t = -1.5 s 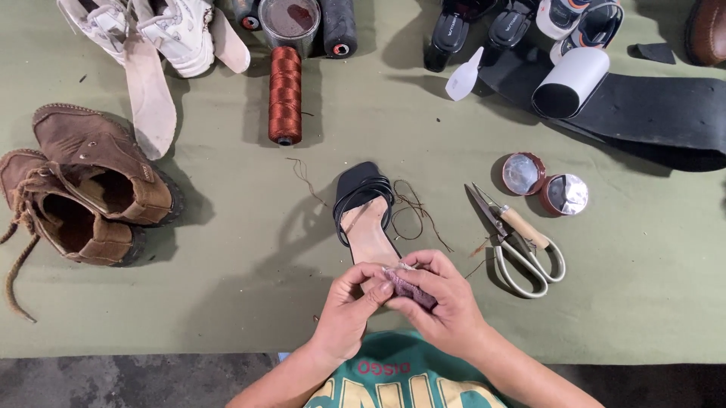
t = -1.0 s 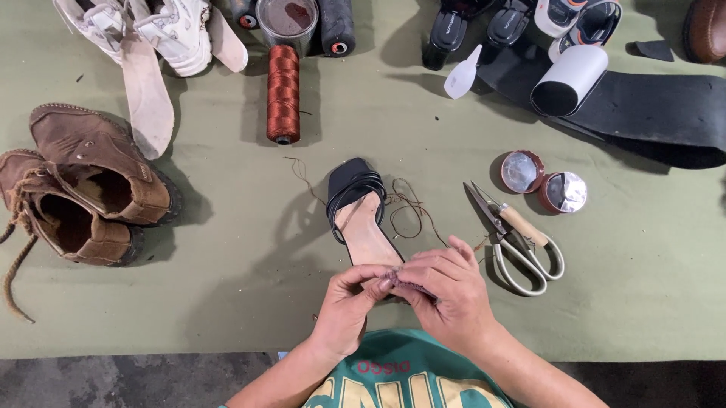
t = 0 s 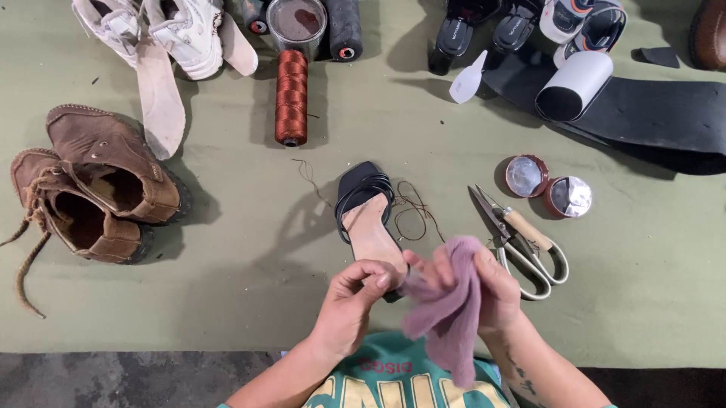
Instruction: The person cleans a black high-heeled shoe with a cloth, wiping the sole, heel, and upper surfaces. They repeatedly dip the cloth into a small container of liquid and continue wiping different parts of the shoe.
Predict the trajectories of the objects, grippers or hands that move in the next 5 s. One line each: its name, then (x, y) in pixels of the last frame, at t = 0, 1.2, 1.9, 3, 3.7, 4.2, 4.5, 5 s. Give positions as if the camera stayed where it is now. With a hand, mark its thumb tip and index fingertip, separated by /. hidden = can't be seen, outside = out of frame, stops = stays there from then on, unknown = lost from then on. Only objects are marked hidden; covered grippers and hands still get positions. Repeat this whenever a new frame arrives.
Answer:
purple cloth: (447, 306) (410, 293) (405, 276) (392, 273) (391, 275) (388, 281) (377, 293) (441, 252)
left hand: (386, 278)/(388, 283) (365, 286)/(359, 263) (361, 278)/(357, 255) (347, 269)/(342, 236) (350, 266)/(343, 234) (338, 259)/(339, 231) (329, 257)/(337, 231) (332, 263)/(338, 233)
right hand: (481, 255)/(454, 286) (397, 270)/(401, 277) (391, 265)/(387, 250) (393, 285)/(376, 272) (397, 288)/(401, 300) (396, 289)/(365, 272) (385, 303)/(378, 310) (464, 241)/(447, 229)

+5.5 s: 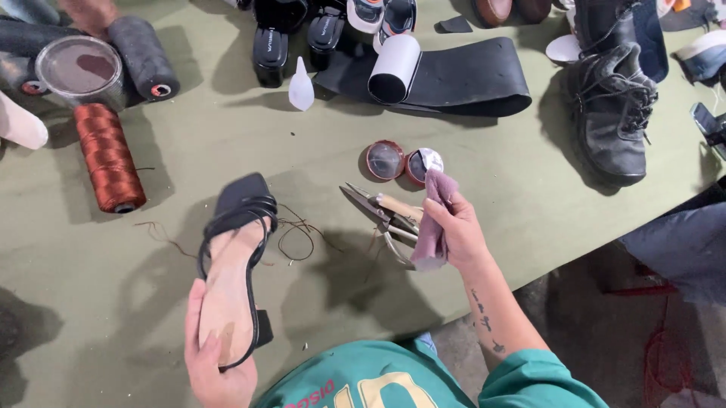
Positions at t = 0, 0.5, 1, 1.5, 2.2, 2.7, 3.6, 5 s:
black high-heeled sandal: (234, 272) (251, 263) (248, 265) (249, 266) (248, 270) (249, 270) (244, 301) (240, 302)
purple cloth: (433, 220) (455, 207) (441, 199) (443, 201) (439, 222) (395, 275) (335, 315) (308, 303)
left hand: (215, 339)/(202, 285) (272, 329)/(240, 291) (259, 330)/(229, 294) (259, 330)/(229, 294) (258, 330)/(221, 293) (295, 334)/(269, 327) (304, 333)/(273, 299) (296, 338)/(257, 291)
right hand: (428, 202)/(431, 175) (451, 185)/(463, 202) (435, 177)/(433, 184) (437, 178)/(435, 186) (429, 200)/(411, 186) (381, 240)/(356, 234) (323, 327)/(321, 309) (304, 310)/(282, 301)

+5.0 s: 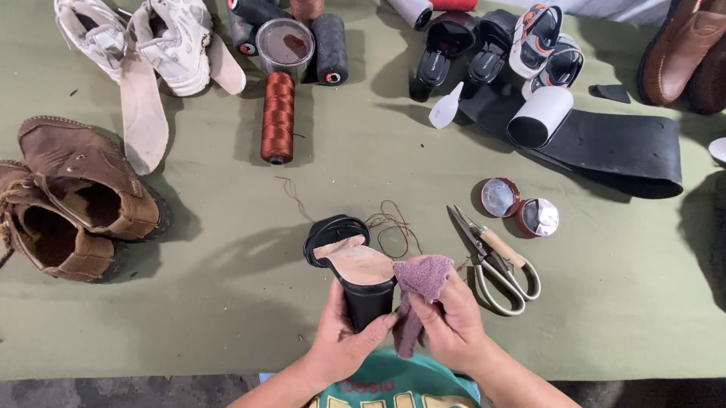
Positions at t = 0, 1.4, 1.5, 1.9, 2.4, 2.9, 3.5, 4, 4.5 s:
black high-heeled sandal: (354, 266) (401, 286) (402, 291) (384, 292) (378, 298) (378, 297) (377, 296) stops
purple cloth: (420, 290) (466, 257) (468, 255) (465, 303) (449, 318) (437, 290) (430, 284) (426, 284) (417, 298)
left hand: (392, 318)/(368, 263) (407, 316)/(406, 271) (411, 327)/(401, 292) (410, 308)/(389, 280) (406, 313)/(377, 292) (408, 314)/(383, 287) (405, 309)/(378, 289) (406, 307)/(380, 287) (378, 305)/(380, 273)
right hand: (415, 295)/(397, 280) (434, 311)/(448, 241) (441, 310)/(452, 241) (467, 310)/(466, 294) (450, 302)/(442, 316) (421, 302)/(422, 323) (427, 294)/(437, 303) (430, 294)/(431, 294) (418, 307)/(399, 285)

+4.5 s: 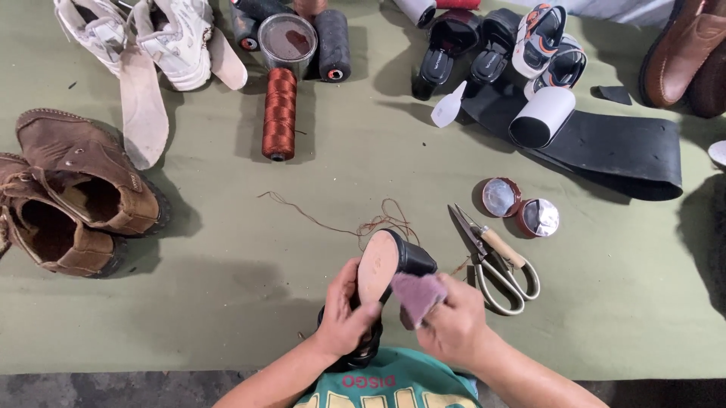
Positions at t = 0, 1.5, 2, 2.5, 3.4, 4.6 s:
black high-heeled sandal: (377, 288) (375, 283) (373, 285) (381, 285) (371, 321) (360, 287)
purple cloth: (417, 296) (400, 296) (403, 305) (389, 324) (426, 322) (434, 281)
left hand: (378, 303)/(380, 271) (358, 267)/(376, 280) (354, 269)/(368, 286) (361, 273)/(375, 287) (360, 310)/(375, 303) (370, 305)/(339, 268)
right hand: (418, 304)/(400, 283) (404, 307)/(397, 291) (422, 311)/(410, 304) (410, 322)/(406, 324) (431, 311)/(432, 322) (426, 290)/(426, 275)

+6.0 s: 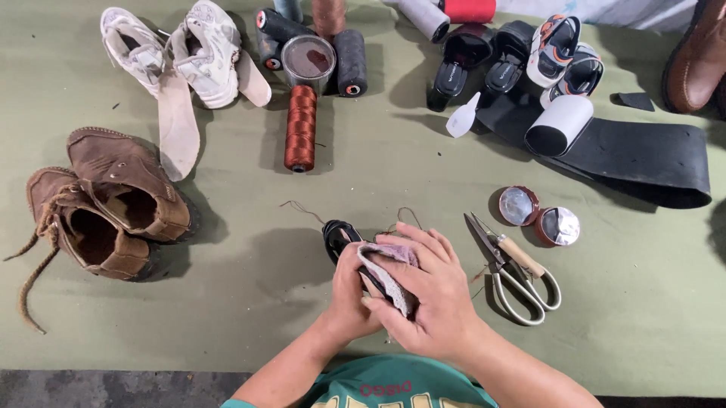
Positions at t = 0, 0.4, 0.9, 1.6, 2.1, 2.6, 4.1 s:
black high-heeled sandal: (361, 266) (353, 267) (347, 266) (352, 266) (350, 305) (358, 275) (350, 266)
purple cloth: (391, 272) (395, 279) (391, 244) (395, 260) (380, 335) (386, 338) (385, 312)
left hand: (386, 286)/(379, 259) (363, 270)/(357, 249) (376, 279)/(345, 248) (375, 277)/(349, 248) (367, 314)/(348, 281) (360, 286)/(351, 255) (349, 273)/(346, 249)
right hand: (370, 301)/(370, 261) (388, 301)/(371, 278) (385, 268)/(377, 237) (388, 274)/(381, 248) (383, 336)/(366, 304) (391, 319)/(377, 296) (411, 281)/(393, 287)

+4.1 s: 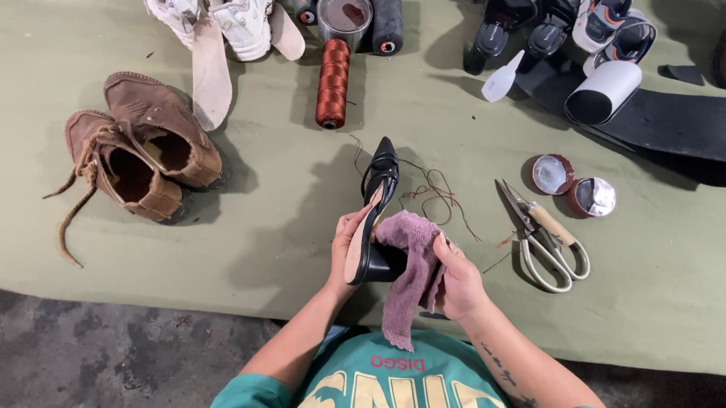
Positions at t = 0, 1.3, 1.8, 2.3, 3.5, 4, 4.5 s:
black high-heeled sandal: (373, 221) (401, 204) (406, 193) (400, 196) (401, 198) (398, 201) (390, 202)
purple cloth: (408, 263) (446, 198) (435, 181) (431, 179) (452, 218) (431, 233) (408, 241)
left hand: (372, 227)/(370, 204) (420, 217)/(411, 188) (425, 210)/(418, 183) (422, 215)/(404, 173) (421, 210)/(420, 194) (406, 212)/(411, 196) (403, 218)/(400, 187)
right hand: (436, 234)/(417, 239) (473, 192)/(450, 187) (452, 182)/(437, 198) (451, 163)/(437, 188) (476, 188)/(446, 206) (431, 226)/(419, 227) (423, 242)/(420, 247)

